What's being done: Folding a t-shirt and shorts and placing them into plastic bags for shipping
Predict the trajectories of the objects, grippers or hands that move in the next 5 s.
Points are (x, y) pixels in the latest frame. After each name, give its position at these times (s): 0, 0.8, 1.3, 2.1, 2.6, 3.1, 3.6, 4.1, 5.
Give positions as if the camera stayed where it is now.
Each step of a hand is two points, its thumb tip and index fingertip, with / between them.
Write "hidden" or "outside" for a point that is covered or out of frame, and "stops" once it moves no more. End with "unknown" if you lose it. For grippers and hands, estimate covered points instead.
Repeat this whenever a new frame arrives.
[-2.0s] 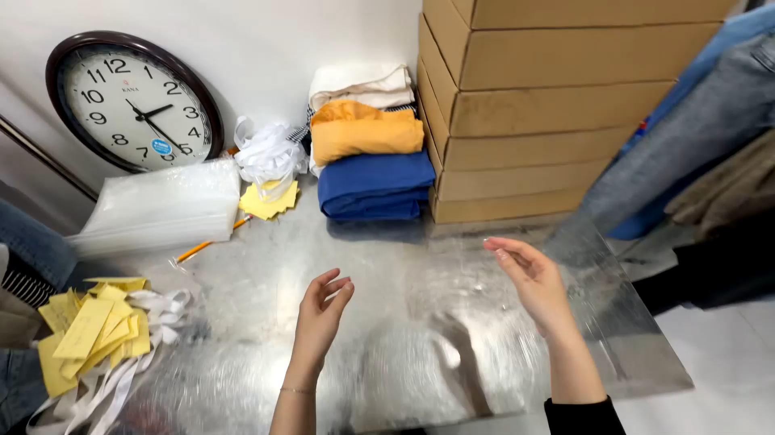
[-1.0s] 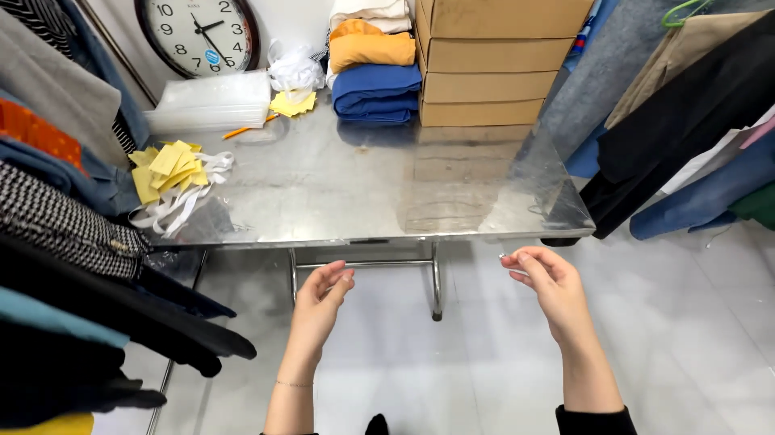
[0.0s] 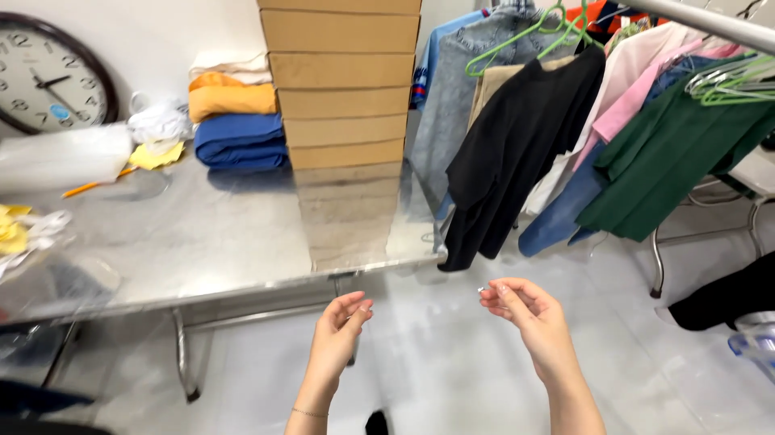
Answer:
black Supreme t-shirt: (515, 147) (515, 147) (503, 165) (494, 244) (520, 328) (602, 326) (583, 328) (464, 377) (319, 349)
green plastic hanger: (569, 34) (569, 34) (575, 29) (553, 176) (712, 254) outside outside hidden hidden
left hand: (362, 308)/(365, 296) (481, 111)/(480, 106) (527, 81)/(527, 73) (530, 215)/(507, 217) (568, 266)/(534, 266) (665, 270)/(641, 274) (654, 263)/(648, 270) (478, 305)/(465, 312) outside/(257, 405)
right hand: (501, 287)/(489, 288) (552, 87)/(545, 85) (553, 50)/(565, 55) (555, 179)/(550, 181) (736, 237)/(723, 229) outside outside (595, 354)/(635, 347) (286, 298)/(275, 295)

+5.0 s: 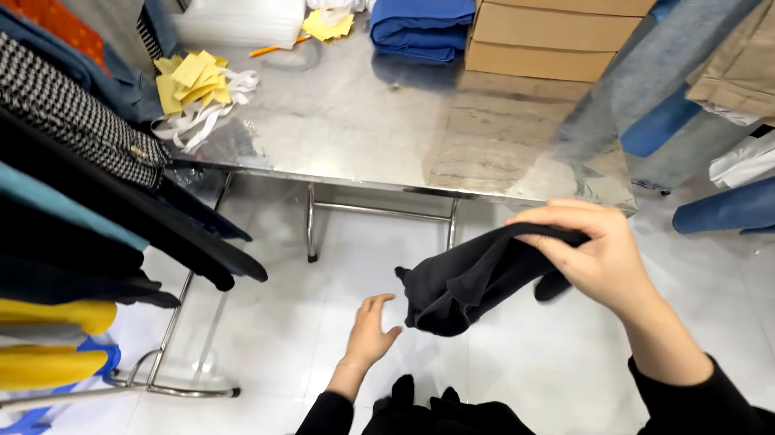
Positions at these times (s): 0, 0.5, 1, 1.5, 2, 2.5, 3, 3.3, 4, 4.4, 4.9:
black Supreme t-shirt: (478, 275) (514, 278) (457, 321) (372, 426) (334, 428) (387, 179) (391, 96) (395, 110) (396, 127) (393, 132) (392, 138)
left hand: (399, 329)/(393, 298) (417, 348)/(413, 339) (273, 325)/(267, 315) (104, 423)/(118, 407) (100, 315)/(95, 324) (197, 108)/(189, 110) (274, 28)/(268, 42) (308, 63)/(301, 79) (281, 109)/(276, 113) (247, 105)/(247, 110) (215, 98)/(233, 117)
right hand: (521, 232)/(511, 225) (583, 205)/(575, 200) (632, 277)/(593, 258) (627, 430)/(611, 398) (656, 396)/(646, 376) (611, 145)/(613, 138) (535, 55)/(537, 57) (497, 83)/(505, 90) (520, 152)/(526, 152) (560, 126)/(567, 135) (566, 126)/(567, 132)

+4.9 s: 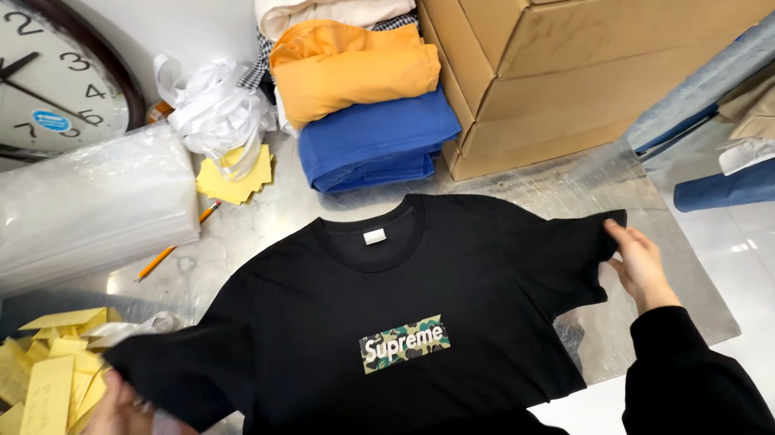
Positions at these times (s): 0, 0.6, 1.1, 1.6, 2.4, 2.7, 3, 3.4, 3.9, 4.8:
black Supreme t-shirt: (400, 326) (403, 332) (407, 338) (411, 334) (409, 318) (407, 329) (415, 330) (412, 336) (398, 335) (401, 325)
left hand: (110, 373)/(151, 360) (179, 392)/(174, 388) (352, 373)/(336, 310) (262, 287)/(254, 291) (307, 288)/(281, 262) (300, 282)/(272, 256) (387, 301)/(378, 266) (410, 308)/(407, 278) (327, 299)/(326, 283) (246, 278)/(228, 284)
right hand: (608, 221)/(612, 230) (606, 287)/(637, 275) (411, 310)/(408, 284) (355, 307)/(367, 289) (340, 334)/(332, 296) (562, 261)/(609, 246) (579, 268)/(620, 269) (567, 263)/(583, 267) (485, 293)/(490, 267) (499, 203)/(494, 184)

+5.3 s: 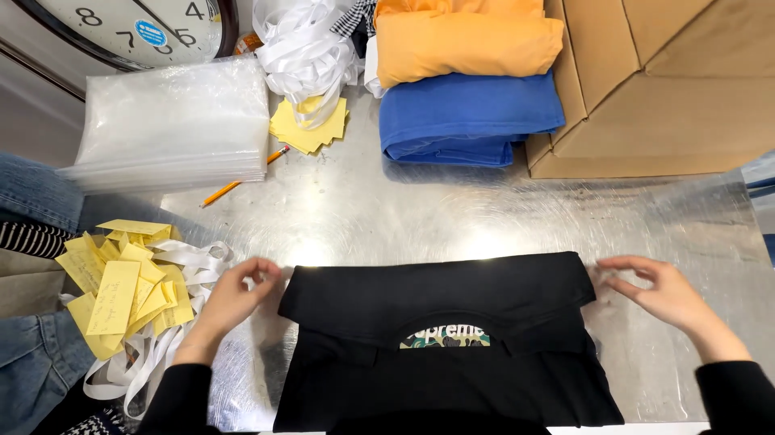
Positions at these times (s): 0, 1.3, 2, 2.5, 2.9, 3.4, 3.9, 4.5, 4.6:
black Supreme t-shirt: (442, 344) (442, 356) (438, 353) (439, 358) (439, 357) (438, 366) (437, 358) (438, 369) (438, 369)
left hand: (274, 279)/(281, 276) (311, 311)/(308, 302) (315, 308)/(306, 279) (306, 341)/(304, 323) (313, 323)/(305, 300) (313, 349)/(299, 349) (307, 322)/(303, 302) (312, 347)/(314, 311) (311, 348)/(313, 326)
right hand: (606, 279)/(595, 265) (558, 298)/(560, 289) (554, 296)/(548, 265) (567, 327)/(563, 310) (557, 308)/(556, 285) (566, 345)/(577, 336) (565, 304)/(564, 289) (565, 340)/(556, 300) (564, 340)/(560, 317)

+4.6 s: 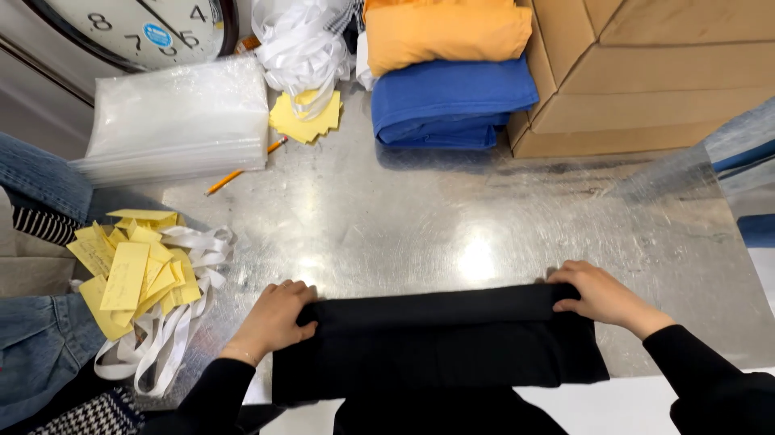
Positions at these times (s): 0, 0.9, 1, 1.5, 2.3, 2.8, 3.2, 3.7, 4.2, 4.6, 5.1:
black Supreme t-shirt: (436, 341) (437, 342) (436, 340) (435, 339) (432, 324) (423, 294) (432, 320) (433, 324) (433, 323) (538, 314) (536, 301)
left hand: (315, 326)/(316, 306) (319, 336)/(312, 316) (318, 314)/(309, 293) (313, 328)/(301, 316) (305, 324)/(298, 313) (326, 304)/(320, 287) (340, 351)/(329, 343) (389, 330)/(372, 310) (291, 338)/(285, 344) (541, 306)/(500, 343) (548, 331)/(562, 299)
right hand: (554, 309)/(549, 289) (557, 314)/(550, 290) (555, 296)/(549, 273) (557, 306)/(570, 307) (563, 314)/(569, 310) (548, 278)/(540, 261) (543, 333)/(544, 317) (469, 320)/(458, 299) (473, 319)/(462, 302) (389, 240)/(366, 248) (494, 323)/(485, 316)

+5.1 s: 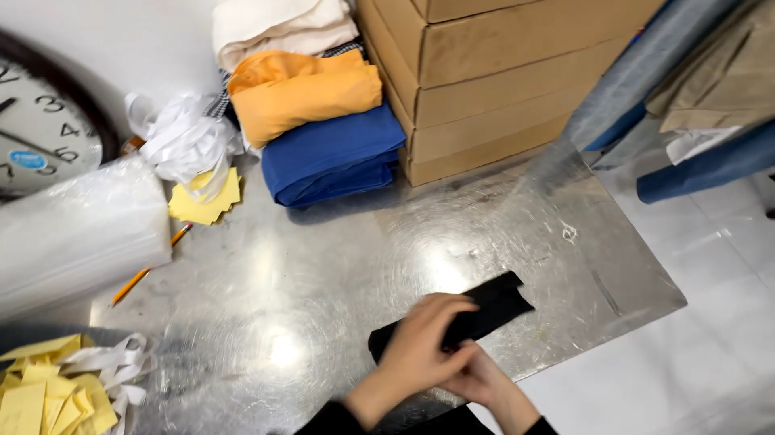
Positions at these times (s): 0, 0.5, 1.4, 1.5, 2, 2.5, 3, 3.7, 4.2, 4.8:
black Supreme t-shirt: (460, 317) (452, 323) (280, 102) (274, 50) (295, 61) stops
left hand: (470, 346)/(476, 310) (410, 382)/(435, 347) (210, 129)/(179, 115) (216, 79)/(171, 63) (257, 90)/(231, 68) (271, 187)/(250, 174) (271, 278)/(269, 252) outside outside outside
right hand: (445, 344)/(435, 340) (506, 275)/(528, 272) (367, 49)/(375, 72) (361, 0)/(377, 24) (343, 75)/(363, 42) (372, 126)/(362, 123) (404, 204)/(390, 200) outside outside outside

